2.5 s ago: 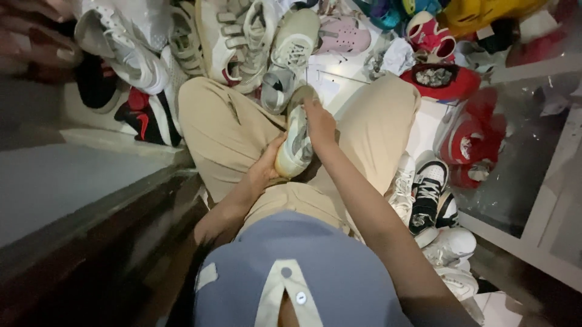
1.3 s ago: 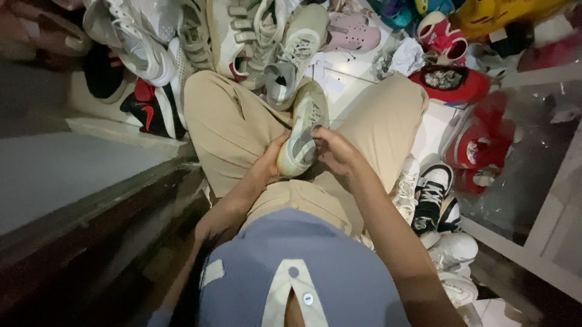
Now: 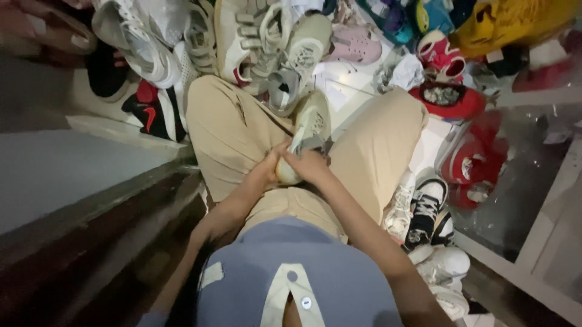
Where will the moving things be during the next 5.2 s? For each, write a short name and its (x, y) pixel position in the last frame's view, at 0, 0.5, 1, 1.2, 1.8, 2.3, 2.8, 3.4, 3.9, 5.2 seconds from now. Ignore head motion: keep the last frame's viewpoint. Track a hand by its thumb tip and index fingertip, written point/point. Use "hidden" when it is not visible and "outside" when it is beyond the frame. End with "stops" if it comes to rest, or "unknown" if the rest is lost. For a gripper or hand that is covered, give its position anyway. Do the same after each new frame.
pale knit sneaker with grey collar: (307, 134) (309, 129) (312, 133) (311, 133) (312, 130) (315, 115) (315, 128) (315, 123) (327, 106) (327, 104)
large crumpled white paper wad: (405, 72) (405, 72) (405, 72) (405, 72) (405, 72) (405, 72) (411, 65) (383, 83) (389, 124) (341, 133)
left hand: (294, 138)/(302, 153) (292, 139)/(301, 153) (298, 138)/(308, 151) (298, 138)/(307, 151) (297, 134)/(307, 146) (302, 131)/(312, 140) (299, 122)/(311, 134) (301, 128)/(314, 138) (306, 111)/(303, 107) (318, 137)/(309, 145)
right hand: (279, 149)/(298, 153) (280, 139)/(302, 147) (282, 155)/(304, 152) (288, 164)/(301, 159) (317, 167)/(319, 159) (383, 124)/(385, 120) (373, 95)/(400, 63) (385, 85)/(402, 74) (402, 129)/(405, 115) (334, 140)/(357, 117)

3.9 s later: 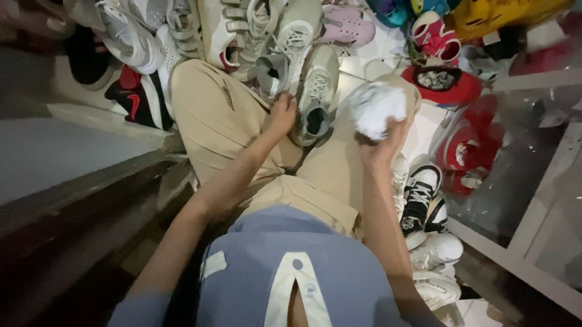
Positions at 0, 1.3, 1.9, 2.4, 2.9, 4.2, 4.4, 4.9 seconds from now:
large crumpled white paper wad: (377, 109) (329, 119) (313, 119) (309, 124) (306, 122) hidden hidden hidden
left hand: (295, 98)/(292, 95) (307, 125)/(298, 133) (301, 125)/(305, 127) (299, 128)/(300, 135) (294, 130)/(296, 135) (300, 139)/(302, 139) (299, 140)/(300, 141) (294, 133)/(295, 135)
right hand: (390, 114)/(394, 100) (322, 127)/(345, 103) (316, 137)/(316, 127) (311, 135)/(305, 124) (302, 132)/(312, 108) (318, 117)/(317, 112) (315, 107)/(314, 106) (313, 117)/(310, 108)

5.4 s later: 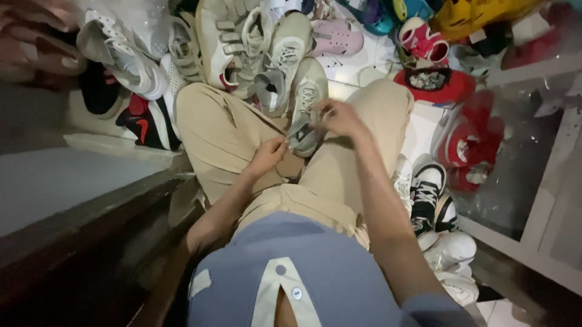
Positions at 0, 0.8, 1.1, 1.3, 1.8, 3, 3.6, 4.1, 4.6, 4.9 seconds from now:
long greyish paper scrap: hidden (441, 52) (400, 99) (338, 120) (312, 135) hidden hidden hidden hidden hidden
small crumpled paper scrap: hidden hidden hidden hidden hidden hidden hidden (357, 28) (326, 130) (310, 134)
left hand: (287, 143)/(290, 148) (288, 138)/(290, 142) (297, 126)/(293, 122) (307, 133)/(297, 128) (301, 128)/(298, 138) (279, 130)/(274, 130) (289, 136)/(281, 133) (287, 134)/(280, 133) (294, 130)/(291, 133) (300, 137)/(298, 146)
right hand: (316, 119)/(320, 105) (432, 59)/(444, 57) (396, 98)/(426, 91) (344, 122)/(369, 110) (309, 148)/(312, 142) (310, 110)/(315, 97) (307, 7)/(324, 5) (360, 25)/(366, 27) (320, 128)/(333, 120) (312, 140)/(313, 137)

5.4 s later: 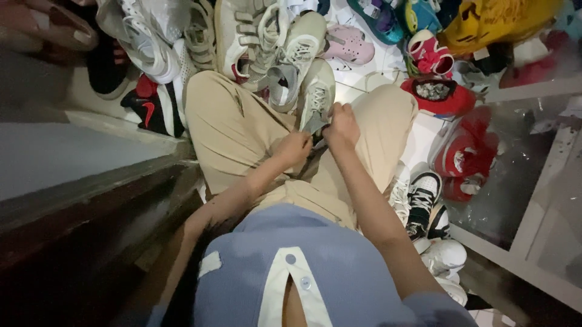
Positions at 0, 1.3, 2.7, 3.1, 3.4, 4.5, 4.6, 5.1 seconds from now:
crumpled white printed paper: hidden hidden outside (349, 86) (341, 96) (317, 129) stops
left hand: (310, 138)/(307, 146) (288, 128)/(282, 128) (292, 133)/(281, 131) (293, 122)/(285, 123) (309, 119)/(296, 123) (306, 132)/(304, 136) stops
right hand: (330, 130)/(332, 115) (332, 104)/(322, 94) (380, 2)/(391, 3) (356, 90)/(364, 81) (348, 101)/(358, 97) (321, 127)/(322, 122) (327, 125)/(328, 119) (312, 131)/(318, 124)

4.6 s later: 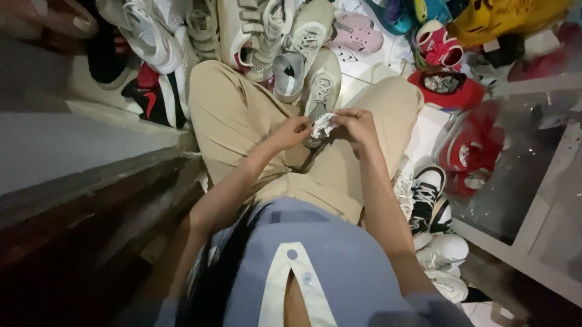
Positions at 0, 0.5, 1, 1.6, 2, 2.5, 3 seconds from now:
left hand: (309, 128)/(308, 132) (309, 126)/(309, 132) (309, 129)/(308, 135) (310, 129)/(308, 134) (313, 134)/(314, 131) (288, 115)/(290, 119) (292, 103)/(294, 82)
right hand: (331, 120)/(332, 114) (317, 126)/(322, 119) (321, 125)/(323, 124) (323, 126)/(336, 102) (324, 119)/(323, 113) (314, 123)/(327, 99) (316, 130)/(320, 115)

